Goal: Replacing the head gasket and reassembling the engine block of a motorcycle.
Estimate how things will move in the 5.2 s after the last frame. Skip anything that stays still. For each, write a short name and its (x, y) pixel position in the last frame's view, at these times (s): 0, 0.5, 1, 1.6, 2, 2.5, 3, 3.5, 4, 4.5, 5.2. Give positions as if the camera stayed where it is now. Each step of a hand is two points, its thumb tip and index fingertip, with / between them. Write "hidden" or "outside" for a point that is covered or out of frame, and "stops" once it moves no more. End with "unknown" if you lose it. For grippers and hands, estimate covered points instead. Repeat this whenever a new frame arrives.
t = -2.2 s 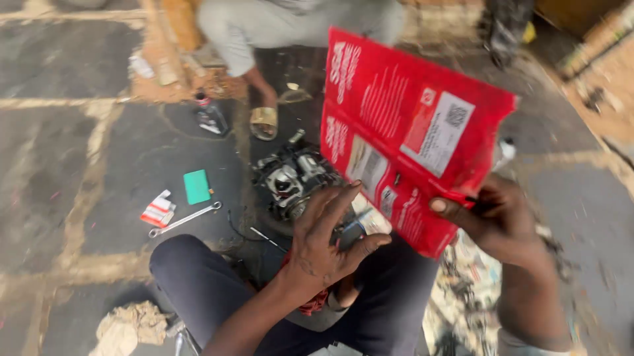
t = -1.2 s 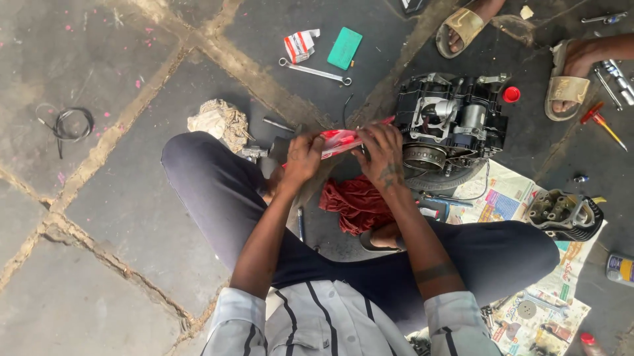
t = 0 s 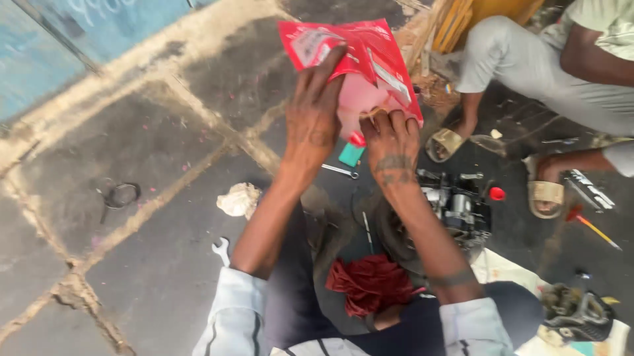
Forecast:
red SGA parts packet: (359, 74) (356, 79) (355, 102) (391, 121) (380, 147) (366, 150) (332, 184) stops
green and yellow cylinder gasket: hidden hidden hidden hidden (384, 132) (425, 161) (432, 191) (460, 225) (444, 236) (426, 263) (433, 260)
left hand: (327, 119)/(337, 101) (330, 111)/(343, 85) (337, 122)/(351, 100) (363, 136)/(374, 114) (357, 141)/(371, 116) (341, 146)/(352, 125) (389, 213)/(394, 188) (425, 219)/(449, 213) (423, 230)/(427, 220) (410, 251)/(409, 250) (415, 253)/(415, 251)
right hand: (369, 144)/(367, 127) (375, 149)/(369, 126) (390, 177)/(385, 167) (379, 133)/(382, 117) (398, 134)/(397, 127) (449, 174)/(449, 171) (441, 214)/(445, 210) (481, 226)/(478, 217) (462, 237)/(464, 226) (443, 259)/(442, 252) (449, 258)/(451, 249)

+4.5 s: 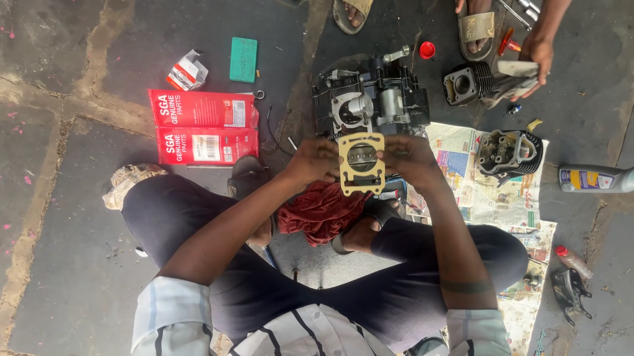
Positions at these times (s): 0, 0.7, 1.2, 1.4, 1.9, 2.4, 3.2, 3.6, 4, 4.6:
green and yellow cylinder gasket: (362, 163) (369, 156) (365, 128) (363, 113) (359, 107) (358, 107) (357, 109) (359, 110) (359, 114) (360, 121)
left hand: (341, 156)/(341, 153) (347, 153)/(347, 150) (342, 125)/(343, 120) (340, 112)/(344, 102) (339, 112)/(338, 94) (339, 114)/(337, 97) (338, 111)/(336, 100) (338, 94)/(337, 85) (336, 92)/(340, 86) (338, 113)/(336, 103)
right hand: (379, 154)/(377, 142) (385, 150)/(385, 135) (381, 119)/(382, 103) (381, 103)/(380, 89) (377, 96)/(378, 84) (374, 93)/(376, 82) (375, 98)/(382, 73) (374, 97)/(377, 73) (372, 103)/(372, 80) (370, 116)/(377, 90)

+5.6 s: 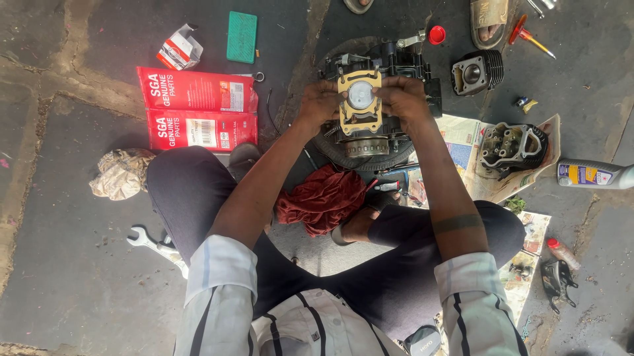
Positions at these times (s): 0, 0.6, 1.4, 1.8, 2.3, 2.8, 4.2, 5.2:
green and yellow cylinder gasket: (360, 102) (362, 100) (361, 91) (356, 90) (359, 87) (364, 89) stops
silver piston: (361, 95) (356, 83) (356, 83) (356, 83) (356, 83) (356, 83) (356, 83) (369, 85)
dark timing chain: hidden hidden hidden (334, 117) (340, 118) (345, 110) hidden hidden
left hand: (347, 93)/(343, 92) (339, 96)/(340, 93) (343, 106)/(329, 84) (332, 101)/(324, 92) (333, 113)/(330, 96) (333, 107)/(334, 99) (341, 107)/(333, 100) (361, 95)/(369, 78)
right hand: (374, 90)/(378, 86) (378, 91)/(379, 84) (328, 133)/(337, 122) (311, 126)/(322, 112) (310, 127)/(320, 105) (318, 125)/(328, 101) (339, 118)/(329, 113) (338, 116)/(330, 114)

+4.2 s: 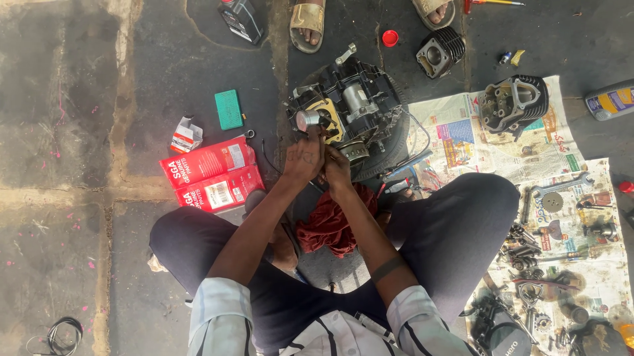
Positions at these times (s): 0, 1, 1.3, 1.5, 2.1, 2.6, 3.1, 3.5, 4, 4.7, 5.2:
green and yellow cylinder gasket: (325, 122) (325, 122) (331, 121) (329, 120) (334, 122) (332, 128) (333, 130) (334, 133) (335, 137) (341, 145) (345, 136)
silver piston: (307, 120) (313, 118) (315, 117) (314, 115) (296, 128) (296, 128) (296, 128) (296, 128) (296, 128) (291, 133) (302, 130)
dark timing chain: hidden hidden (334, 150) (330, 152) (318, 159) stops
left hand: (322, 140)/(316, 137) (319, 127)/(317, 112) (310, 125)/(303, 111) (308, 132)/(303, 117) (313, 158)/(306, 148) (326, 134)/(323, 126) (318, 136)/(316, 118) (314, 127)/(317, 118) (313, 128)/(318, 124) (319, 125)/(323, 126) (327, 121)/(329, 122)
right hand: (325, 150)/(315, 149) (326, 148)/(319, 149) (324, 150)/(341, 142) (321, 147)/(347, 118) (354, 132)/(359, 113) (348, 137)/(344, 126) (349, 113)/(344, 106) (333, 119)/(336, 107) (334, 124)/(333, 110) (309, 133)/(304, 125) (325, 143)/(331, 126)

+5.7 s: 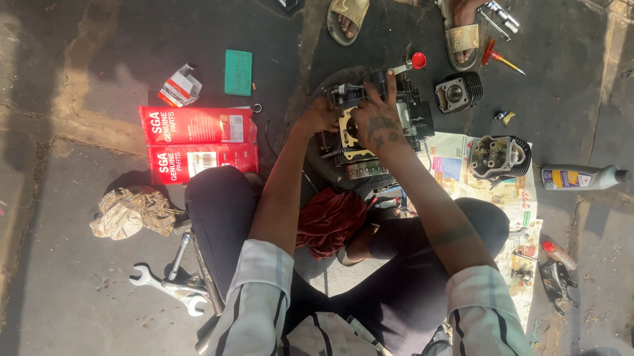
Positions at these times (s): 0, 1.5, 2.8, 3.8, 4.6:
left hand: (340, 110)/(339, 120) (347, 127)/(338, 115) (338, 120)/(341, 113) (334, 120)/(337, 111) (332, 123)/(340, 111)
right hand: (361, 123)/(361, 122) (366, 120)/(372, 114) (364, 124)/(369, 112) (390, 98)/(386, 91) (376, 108)/(374, 106)

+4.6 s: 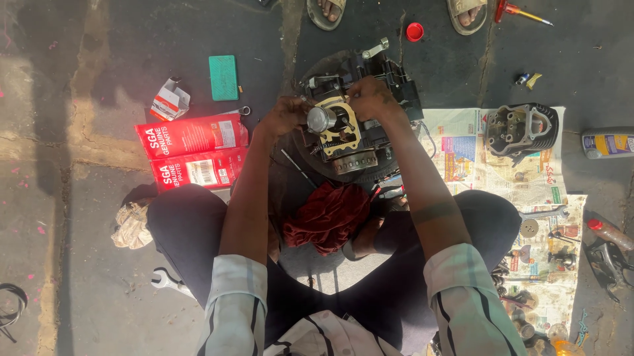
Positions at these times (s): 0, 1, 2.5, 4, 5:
green and yellow cylinder gasket: (338, 125) (322, 140) (329, 115) stops
silver piston: (320, 119) (310, 123) (344, 98) stops
dark timing chain: (316, 149) (316, 149) hidden hidden (323, 133)
left hand: (309, 121)/(315, 107) (321, 115)/(319, 110) (318, 110)/(321, 114) (321, 114)/(322, 118) (308, 123)/(304, 118)
right hand: (349, 100)/(349, 98) (316, 128)/(309, 117) (347, 118)/(348, 116) (362, 107)/(364, 100) (337, 125)/(339, 123)

